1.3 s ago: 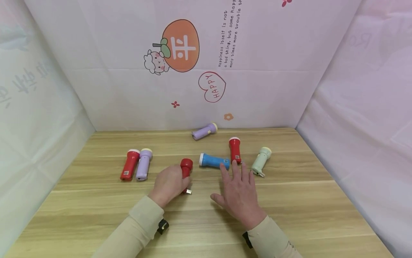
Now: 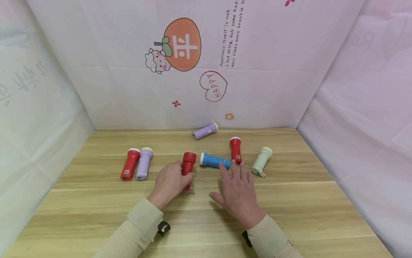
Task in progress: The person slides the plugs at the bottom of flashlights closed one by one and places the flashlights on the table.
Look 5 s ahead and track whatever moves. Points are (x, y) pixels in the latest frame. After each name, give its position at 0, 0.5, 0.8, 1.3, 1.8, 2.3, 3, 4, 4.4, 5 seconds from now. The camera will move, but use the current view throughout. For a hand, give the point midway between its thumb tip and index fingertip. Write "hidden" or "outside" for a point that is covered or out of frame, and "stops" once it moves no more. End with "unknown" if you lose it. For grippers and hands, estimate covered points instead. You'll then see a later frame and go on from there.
all-red flashlight: (187, 171) (189, 169) (190, 167) (190, 165) (193, 165) stops
left hand: (192, 174) (194, 170) (195, 165) (196, 163) (199, 163) (199, 162) (200, 163) stops
right hand: (220, 179) (220, 178) (217, 178) (211, 177) (206, 181) (204, 181) (201, 182) (202, 184) stops

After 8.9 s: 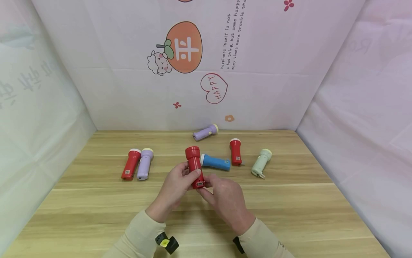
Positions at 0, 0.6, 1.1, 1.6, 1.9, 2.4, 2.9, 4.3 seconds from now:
all-red flashlight: (195, 168) (196, 167) (191, 164) (183, 163) (177, 163) (164, 163) (161, 163) (157, 164)
left hand: (202, 167) (203, 167) (197, 163) (188, 162) (183, 167) (171, 169) (166, 166) (161, 165)
right hand: (204, 185) (203, 183) (209, 180) (213, 178) (213, 179) unknown

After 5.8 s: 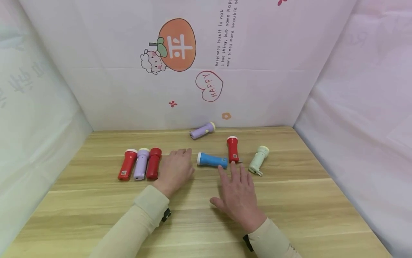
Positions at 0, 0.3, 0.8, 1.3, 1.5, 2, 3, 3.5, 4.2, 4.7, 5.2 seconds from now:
blue flashlight: (212, 161) (212, 161) (212, 161) (212, 161) (213, 162) (213, 163) (209, 167) (206, 168) (203, 168) (201, 171) (200, 175)
left hand: (195, 158) (204, 159) (215, 160) (220, 160) (220, 159) (219, 162) (215, 166) (212, 169) (210, 171) (208, 172) (206, 176)

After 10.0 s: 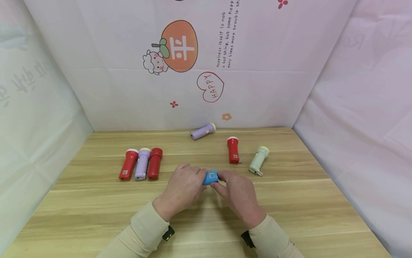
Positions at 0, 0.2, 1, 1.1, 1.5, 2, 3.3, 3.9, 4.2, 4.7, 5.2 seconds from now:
blue flashlight: (203, 179) (203, 179) (203, 179) (203, 179) (202, 179) (202, 179) (196, 179) (194, 176) (192, 175) (192, 172) (186, 168)
right hand: (217, 180) (217, 180) (217, 182) (217, 182) (218, 183) (218, 184) (214, 185) (211, 187) stops

